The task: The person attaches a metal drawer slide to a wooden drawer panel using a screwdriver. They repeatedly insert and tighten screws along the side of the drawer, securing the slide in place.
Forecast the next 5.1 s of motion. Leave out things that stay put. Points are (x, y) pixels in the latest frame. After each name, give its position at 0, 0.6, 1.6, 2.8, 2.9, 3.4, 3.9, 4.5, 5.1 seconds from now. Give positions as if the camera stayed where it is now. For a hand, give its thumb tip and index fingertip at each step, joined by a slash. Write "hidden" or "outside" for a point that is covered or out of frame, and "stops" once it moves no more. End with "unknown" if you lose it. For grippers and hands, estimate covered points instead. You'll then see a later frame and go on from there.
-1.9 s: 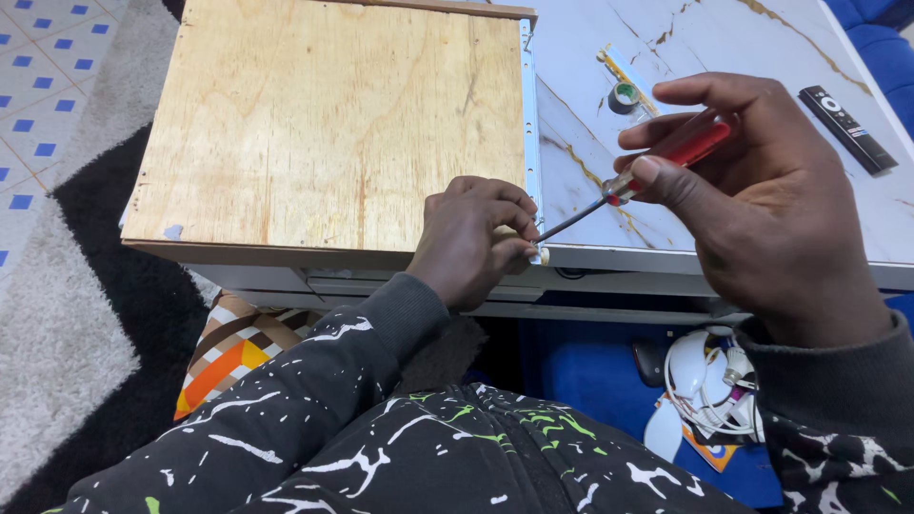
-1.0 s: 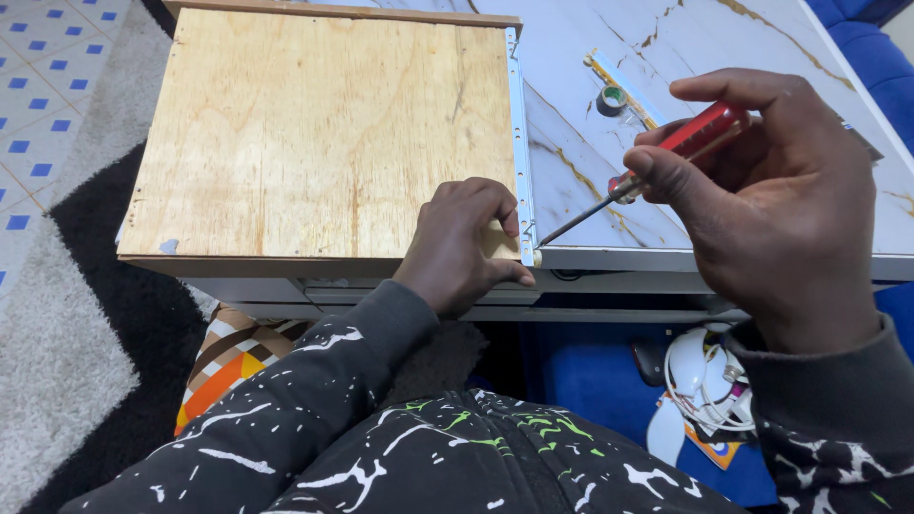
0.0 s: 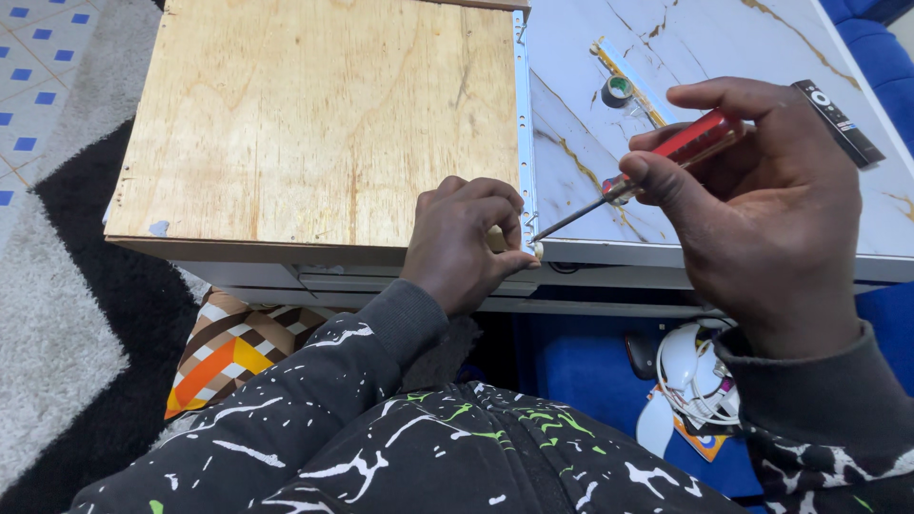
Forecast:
red-handled screwdriver: (637, 177) (609, 183) (564, 193) (551, 192) (558, 181) (572, 174) (555, 181) (540, 183) (558, 173)
left hand: (531, 265)/(506, 253) (536, 270)/(506, 244) (538, 248)/(531, 242) (535, 249)/(541, 235) (537, 252)/(540, 235) (543, 247)/(530, 214) (537, 246)/(521, 213) (535, 245)/(521, 219) (534, 252)/(527, 220)
right hand: (637, 166)/(680, 96) (577, 180)/(622, 110) (602, 63)/(601, 170) (541, 109)/(583, 169) (560, 54)/(585, 142) (628, 13)/(602, 104) (578, 60)/(585, 146) (557, 83)/(585, 157) (618, 21)/(590, 139)

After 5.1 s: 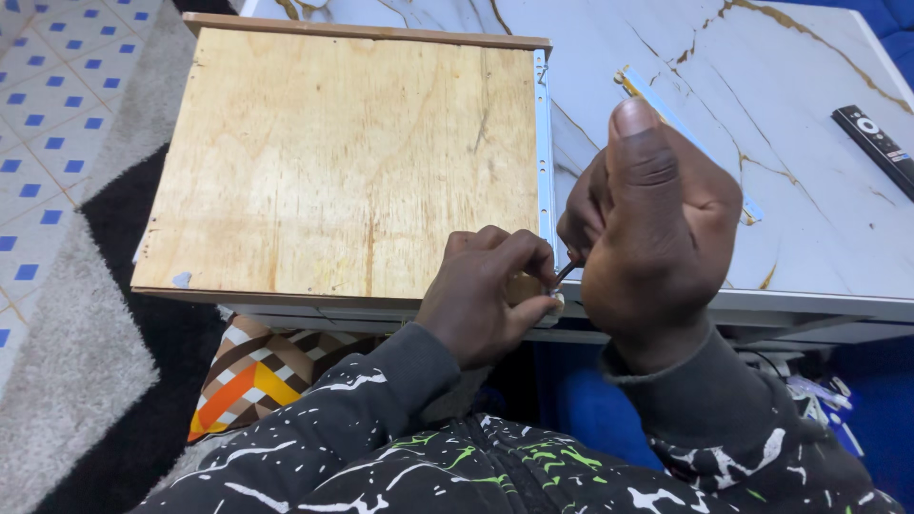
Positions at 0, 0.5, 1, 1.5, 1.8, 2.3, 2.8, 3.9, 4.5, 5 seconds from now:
red-handled screwdriver: (580, 258) (583, 254) (586, 250) (600, 251) (606, 257) (655, 249) (634, 344) (625, 353) (613, 355) (612, 367)
left hand: (555, 310)/(547, 278) (559, 303)/(539, 277) (558, 303)/(539, 277) (549, 314)/(540, 286) (553, 312)/(545, 287) (549, 297)/(541, 286) (545, 297)/(541, 284) (561, 345)/(532, 272) (552, 320)/(529, 270) (552, 323)/(526, 275)
right hand: (644, 111)/(615, 221) (578, 182)/(618, 247) (619, 111)/(603, 200) (661, 87)/(650, 170) (693, 100)/(664, 184) (768, 80)/(718, 180) (565, 298)/(565, 301) (573, 299)/(571, 303) (557, 297)/(557, 305) (560, 295)/(557, 306)

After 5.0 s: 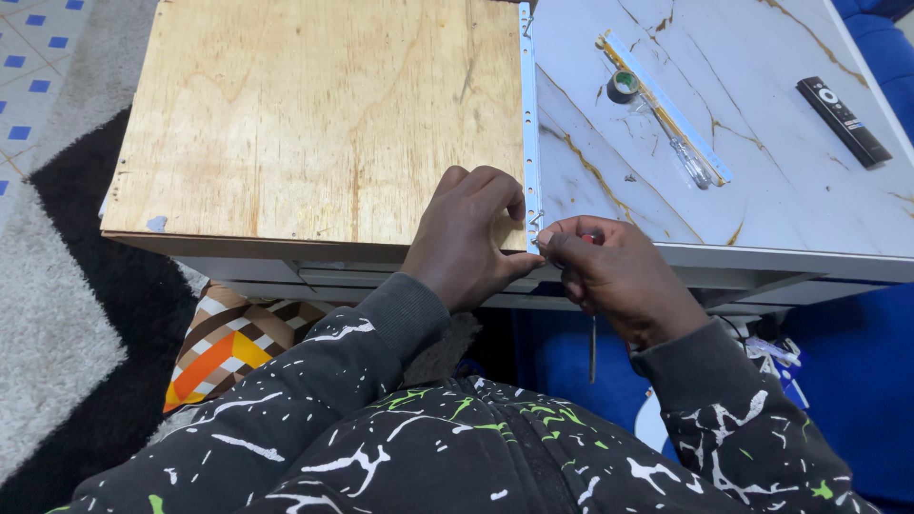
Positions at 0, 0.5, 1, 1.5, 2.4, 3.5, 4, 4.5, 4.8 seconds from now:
red-handled screwdriver: (593, 306) (594, 305) (591, 303) (590, 309) (622, 192) (617, 185) (621, 276) (593, 305) (698, 216)
small metal screw: (537, 241) (535, 241) (535, 237) (538, 238) (537, 239) (544, 230) (540, 209) (544, 226) hidden
left hand: (537, 265)/(512, 218) (537, 265)/(513, 219) (530, 250)/(522, 237) (534, 244)/(523, 236) (536, 247)/(524, 237) (539, 236)/(531, 226) (529, 210)/(522, 212) (539, 226)/(525, 224) (549, 228)/(521, 230)
right hand: (545, 239)/(541, 251) (543, 235)/(543, 252) (543, 237)/(545, 250) (548, 242)/(546, 250) (793, 57)/(710, 146) (722, 76)/(668, 135) (551, 214)/(549, 215) (565, 224)/(548, 232) (650, 181)/(649, 185)

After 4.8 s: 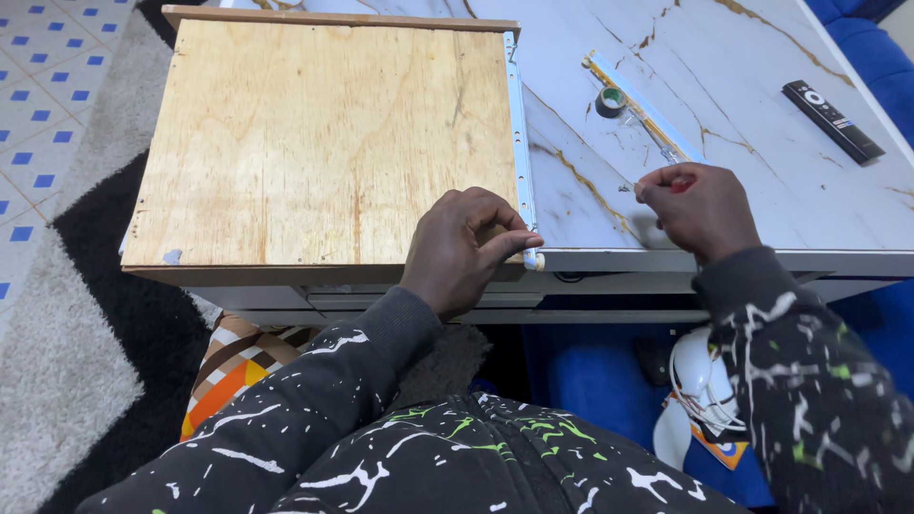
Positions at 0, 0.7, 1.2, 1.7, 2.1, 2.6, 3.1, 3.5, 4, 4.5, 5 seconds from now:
red-handled screwdriver: (690, 221) (664, 199) (690, 222) (703, 218) (613, 306) (600, 307) (589, 307) (583, 307) (576, 311) (578, 309) (584, 310)
small metal screw: (623, 188) (624, 183) (657, 154) (723, 98) (551, 238) (529, 249) (524, 245) (524, 246) (522, 252) (523, 240) (525, 240)
left hand: (540, 240)/(514, 244) (538, 236)/(512, 241) (536, 235)/(509, 244) (534, 234)/(509, 245) (542, 293)/(500, 229) (534, 267)/(500, 233) (529, 274)/(500, 237) (520, 255)/(520, 250) (521, 264)/(515, 256) (515, 261)/(512, 238) (516, 262)/(510, 240)
right hand: (639, 190)/(640, 194) (624, 187)/(622, 182) (661, 165)/(661, 170) (740, 109)/(734, 111) (559, 242)/(556, 245) (537, 256)/(538, 258) (537, 249)/(537, 259) (538, 252)/(536, 259) (539, 258)/(532, 257) (543, 250)/(536, 261) (546, 247)/(540, 259)

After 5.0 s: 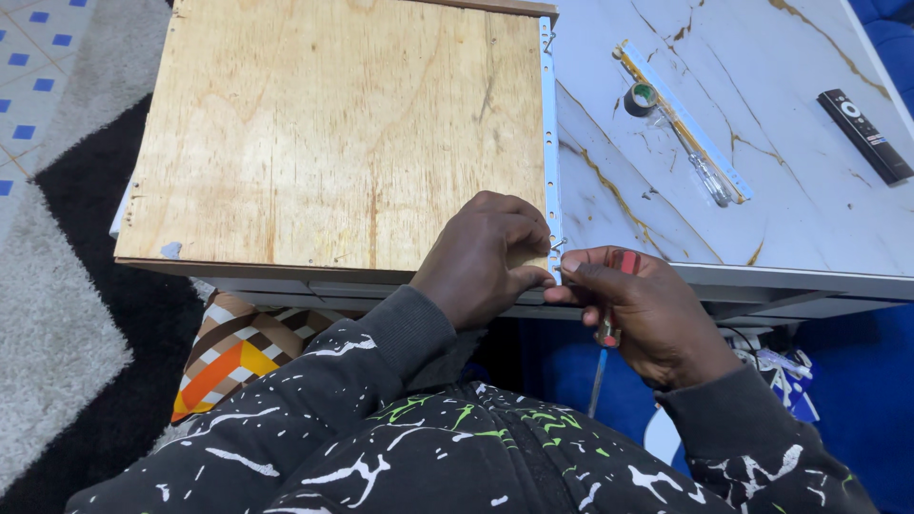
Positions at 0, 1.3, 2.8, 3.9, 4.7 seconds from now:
red-handled screwdriver: (608, 333) (609, 330) (645, 226) (652, 223) (621, 224)
left hand: (543, 279)/(538, 255) (554, 272)/(546, 267) (554, 275)/(548, 268) (545, 272)/(550, 265) (567, 275)/(553, 266)
right hand: (574, 263)/(564, 273) (572, 263)/(564, 269) (766, 124)/(683, 163) (739, 114)/(719, 137) (712, 72)/(660, 164)

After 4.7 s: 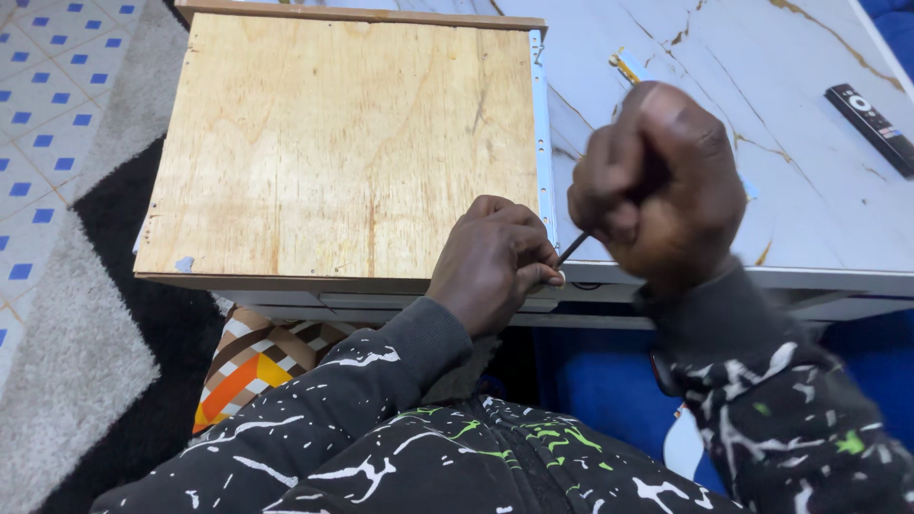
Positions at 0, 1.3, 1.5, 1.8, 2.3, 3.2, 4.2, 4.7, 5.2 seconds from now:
red-handled screwdriver: (597, 226) (586, 215) (595, 211) (603, 219) (608, 209) (601, 213) (621, 208) (591, 218) (585, 225)
right hand: (671, 77)/(631, 166) (643, 70)/(620, 167) (680, 52)/(646, 142) (694, 74)/(649, 167) (627, 118)/(600, 102) (675, 84)/(617, 120) (747, 51)/(659, 120) (658, 60)/(631, 172) (687, 63)/(625, 181)

